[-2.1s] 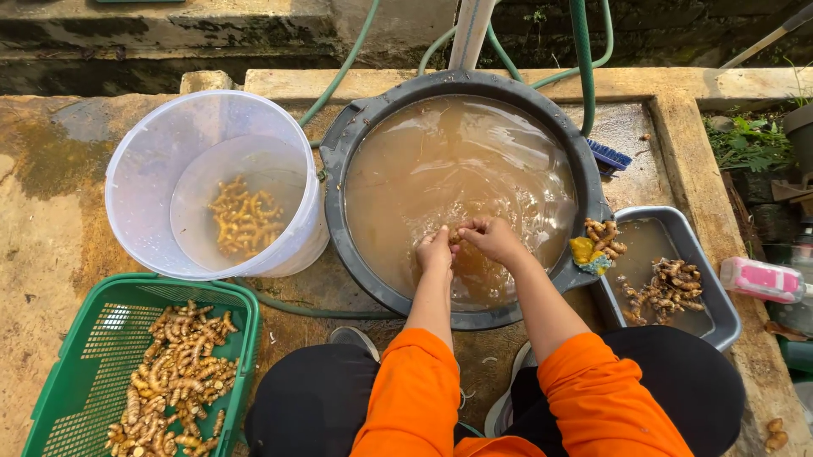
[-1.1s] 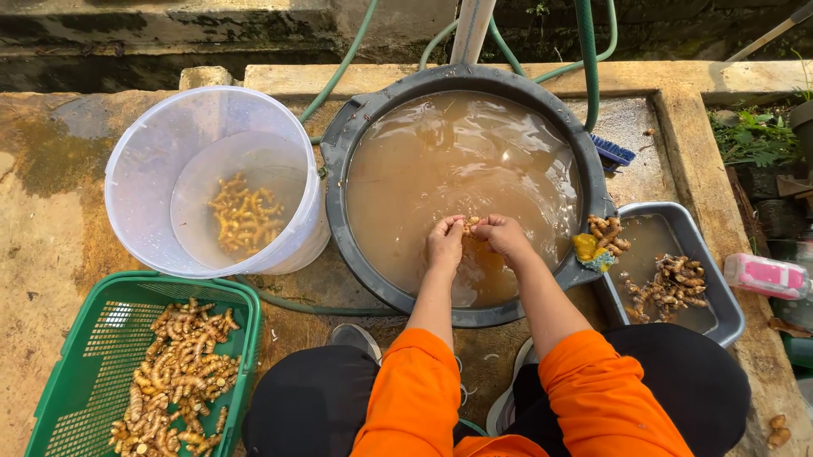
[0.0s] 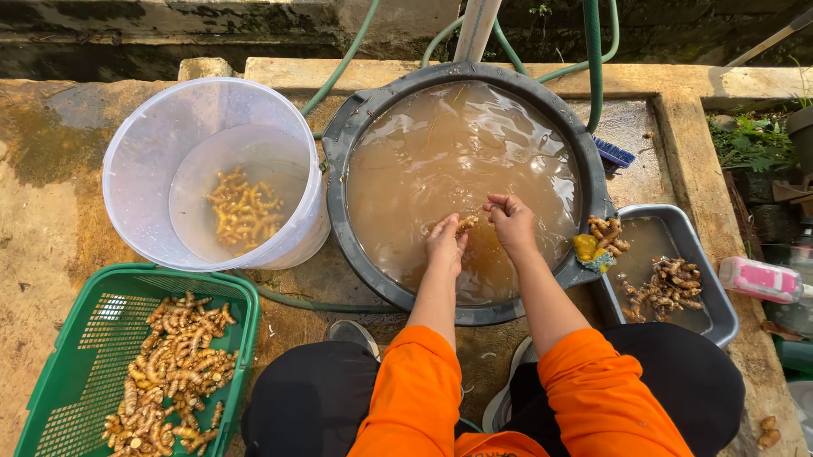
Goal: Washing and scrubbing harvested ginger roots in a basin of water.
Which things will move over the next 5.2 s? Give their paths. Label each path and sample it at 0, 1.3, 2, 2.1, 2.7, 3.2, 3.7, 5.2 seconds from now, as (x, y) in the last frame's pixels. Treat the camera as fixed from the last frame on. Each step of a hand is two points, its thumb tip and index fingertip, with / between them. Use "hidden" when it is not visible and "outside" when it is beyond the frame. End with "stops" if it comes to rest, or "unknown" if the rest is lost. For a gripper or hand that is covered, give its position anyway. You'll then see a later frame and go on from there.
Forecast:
small ginger root piece: (466, 223) (472, 225) (476, 234) (470, 231) (471, 237) (473, 247) (459, 223) (369, 148)
left hand: (453, 217)/(454, 216) (475, 232)/(466, 219) (470, 230)/(471, 225) (459, 230)/(463, 222) (461, 232)/(462, 228) (476, 245)/(476, 243) (458, 229)/(455, 220) (365, 152)/(362, 147)
right hand: (494, 210)/(490, 200) (477, 223)/(474, 220) (477, 211)/(471, 227) (485, 212)/(471, 222) (475, 218)/(482, 233) (473, 236)/(483, 236) (508, 203)/(500, 200) (634, 194)/(648, 180)

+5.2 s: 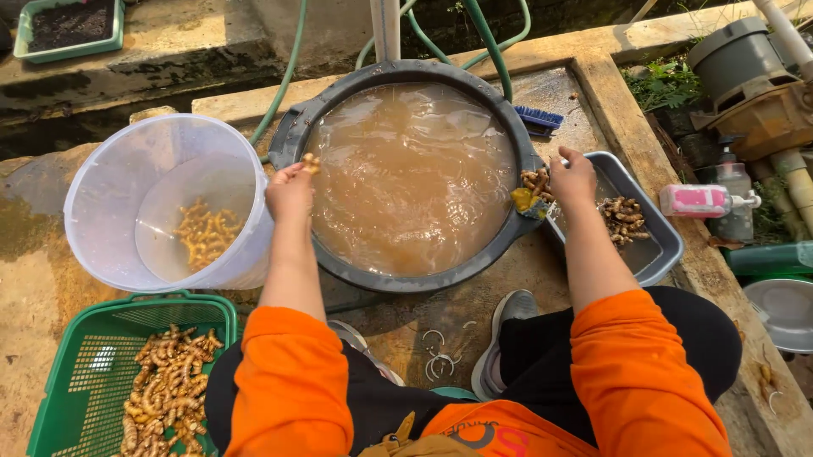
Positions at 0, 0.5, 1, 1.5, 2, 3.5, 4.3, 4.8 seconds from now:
branched ginger root cluster: (540, 184) (540, 191) (584, 172) (436, 227) (426, 221) (430, 228) (432, 227) (425, 234)
left hand: (307, 168)/(304, 164) (204, 225)/(199, 229) (330, 156)/(295, 132) (417, 221)/(422, 220) (432, 222)/(433, 222) (436, 234)/(432, 220) (435, 233)/(435, 224) (424, 224)/(421, 228)
right hand: (553, 162)/(563, 147) (553, 190)/(558, 184) (605, 160)/(625, 152) (445, 221)/(449, 208) (441, 201)/(440, 208) (437, 224)/(439, 228) (440, 233)/(440, 233) (427, 240)/(428, 233)

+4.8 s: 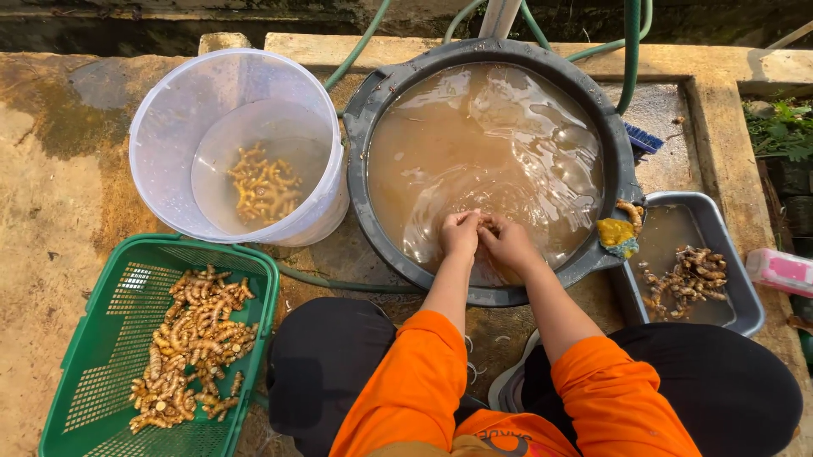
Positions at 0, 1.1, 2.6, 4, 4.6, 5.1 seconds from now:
left hand: (476, 211)/(472, 213) (492, 229)/(491, 220) (489, 220)/(481, 223) (477, 215)/(476, 215) (469, 219)/(469, 210) (498, 223)/(499, 215)
right hand: (479, 229)/(480, 221) (502, 218)/(506, 220) (497, 223)/(496, 210) (485, 229)/(484, 229) (502, 216)/(499, 212) (506, 214)/(503, 219)

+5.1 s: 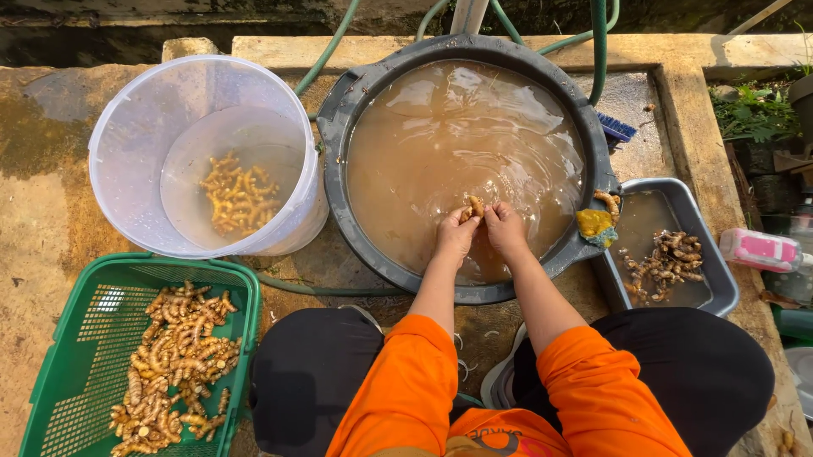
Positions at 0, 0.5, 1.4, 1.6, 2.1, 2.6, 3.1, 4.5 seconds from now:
left hand: (479, 217)/(479, 209) (476, 216)/(477, 212) (462, 210)/(464, 214) (458, 211)/(462, 216) (470, 217)/(463, 215) (468, 215)/(464, 206) (478, 218)/(475, 211) (454, 210)/(453, 199)

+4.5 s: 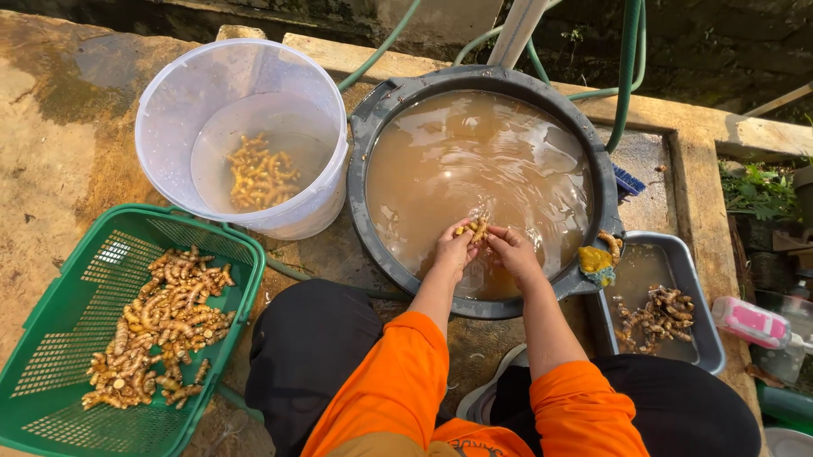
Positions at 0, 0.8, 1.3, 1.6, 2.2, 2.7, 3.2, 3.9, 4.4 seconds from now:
branched ginger root cluster: (476, 228) (481, 242) (479, 231) (484, 233) (485, 236) (484, 247) (516, 218) (490, 216) (486, 220)
left hand: (471, 230)/(471, 219) (472, 234)/(472, 239) (477, 238)/(475, 227) (482, 239)/(482, 233) (480, 239)/(476, 228) (473, 240)/(472, 236) (461, 192)/(479, 211) (469, 195)/(486, 203) (483, 227)/(485, 214)
right hand: (493, 234)/(489, 229) (486, 242)/(489, 240) (488, 242)/(492, 232) (489, 240)/(488, 236) (494, 241)/(500, 237) (482, 247)/(485, 237) (543, 204)/(523, 195) (509, 223)/(520, 215) (494, 231)/(496, 218)

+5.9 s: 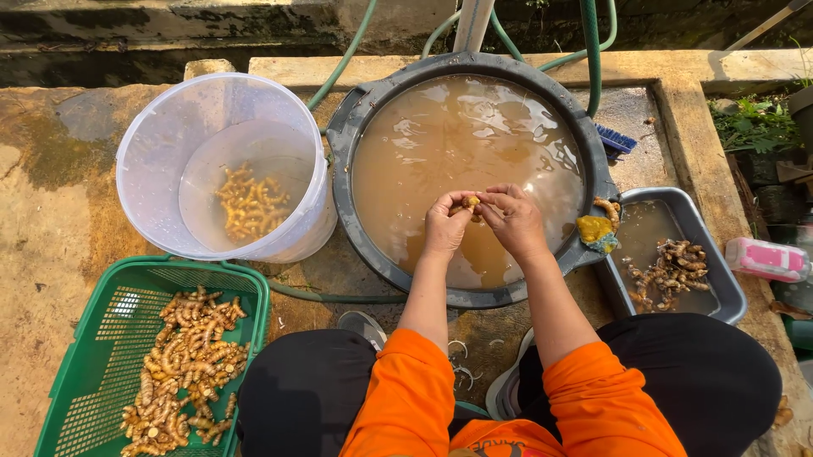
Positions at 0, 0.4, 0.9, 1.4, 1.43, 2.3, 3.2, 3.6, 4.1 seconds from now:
branched ginger root cluster: (471, 206) (469, 201) (459, 237) (473, 211) (470, 211) (471, 224) (442, 187) (274, 180) (240, 217)
left hand: (470, 206)/(474, 195) (473, 203)/(471, 192) (458, 250)/(447, 238) (470, 211)/(473, 195) (472, 211)/(476, 197) (467, 216)/(468, 226) (437, 185)/(440, 178) (268, 174)/(274, 171) (227, 206)/(238, 210)
right hand: (479, 207)/(480, 192) (484, 204)/(488, 202) (474, 236)/(478, 215) (480, 209)/(478, 203) (483, 207)/(479, 204) (478, 223)/(473, 216) (557, 172)/(559, 163) (599, 205)/(617, 192) (608, 214)/(621, 203)

